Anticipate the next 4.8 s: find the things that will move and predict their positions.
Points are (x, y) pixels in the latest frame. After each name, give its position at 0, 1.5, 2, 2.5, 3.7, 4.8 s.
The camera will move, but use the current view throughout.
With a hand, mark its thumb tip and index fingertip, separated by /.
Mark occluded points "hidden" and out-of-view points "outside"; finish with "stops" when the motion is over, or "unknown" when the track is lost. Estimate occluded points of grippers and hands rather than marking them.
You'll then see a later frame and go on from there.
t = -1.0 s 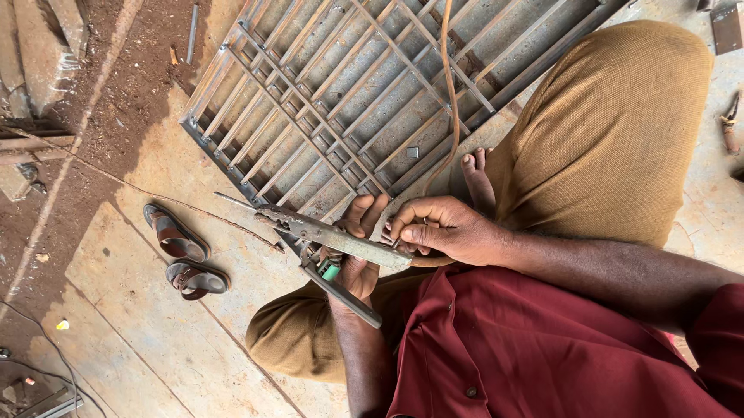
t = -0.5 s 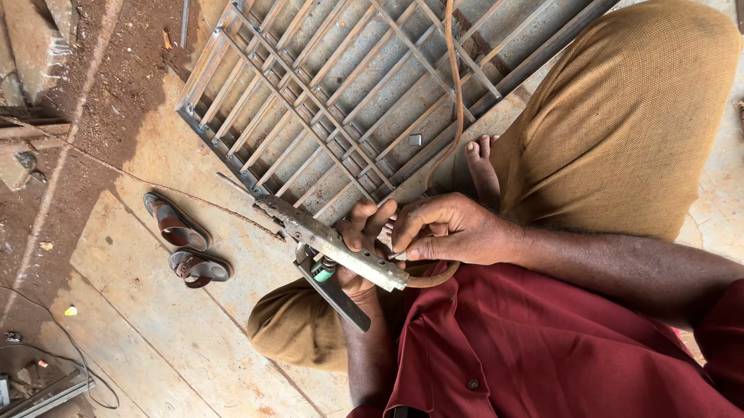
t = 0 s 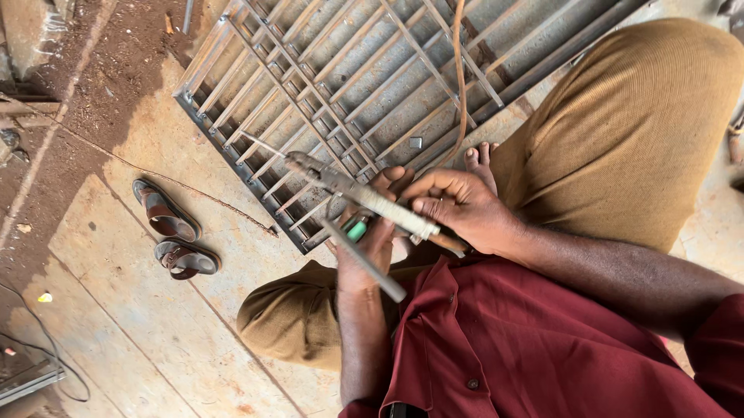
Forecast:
left hand: (392, 214)/(387, 189) (364, 200)/(365, 180) (364, 201)/(373, 184) (367, 199)/(362, 185) (367, 206)/(362, 191) (389, 218)/(359, 206)
right hand: (418, 208)/(407, 212) (410, 213)/(392, 192) (410, 212)/(396, 189) (413, 207)/(402, 175) (409, 214)/(402, 194) (420, 192)/(415, 206)

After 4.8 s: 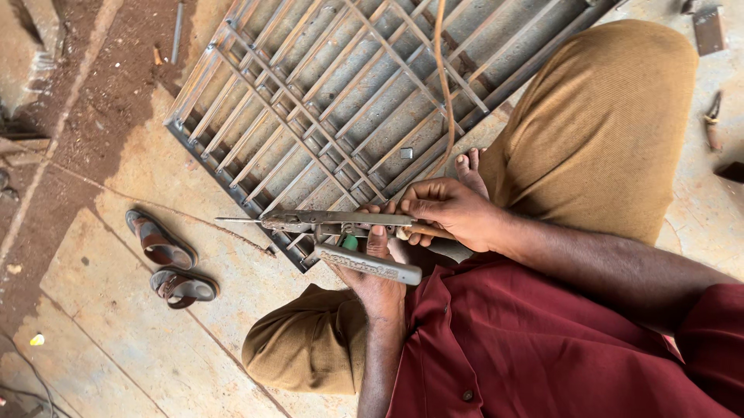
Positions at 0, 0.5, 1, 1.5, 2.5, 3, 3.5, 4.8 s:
welding electrode holder with rod and orange cable: (343, 232) (353, 229) (356, 227) (361, 225) (374, 221) (380, 220) (393, 210) (361, 196)
left hand: (378, 228)/(349, 217) (389, 226)/(374, 202) (391, 228)/(366, 198) (397, 226)/(374, 202) (406, 227)/(394, 209) (408, 232)/(398, 207) (413, 231)/(404, 198) (382, 209)/(377, 192)
right hand: (408, 200)/(404, 214) (413, 206)/(411, 218) (410, 211)/(410, 224) (414, 205)/(415, 218) (426, 211)/(426, 217) (429, 211)/(425, 230) (449, 189)/(440, 211) (443, 175)/(434, 195)

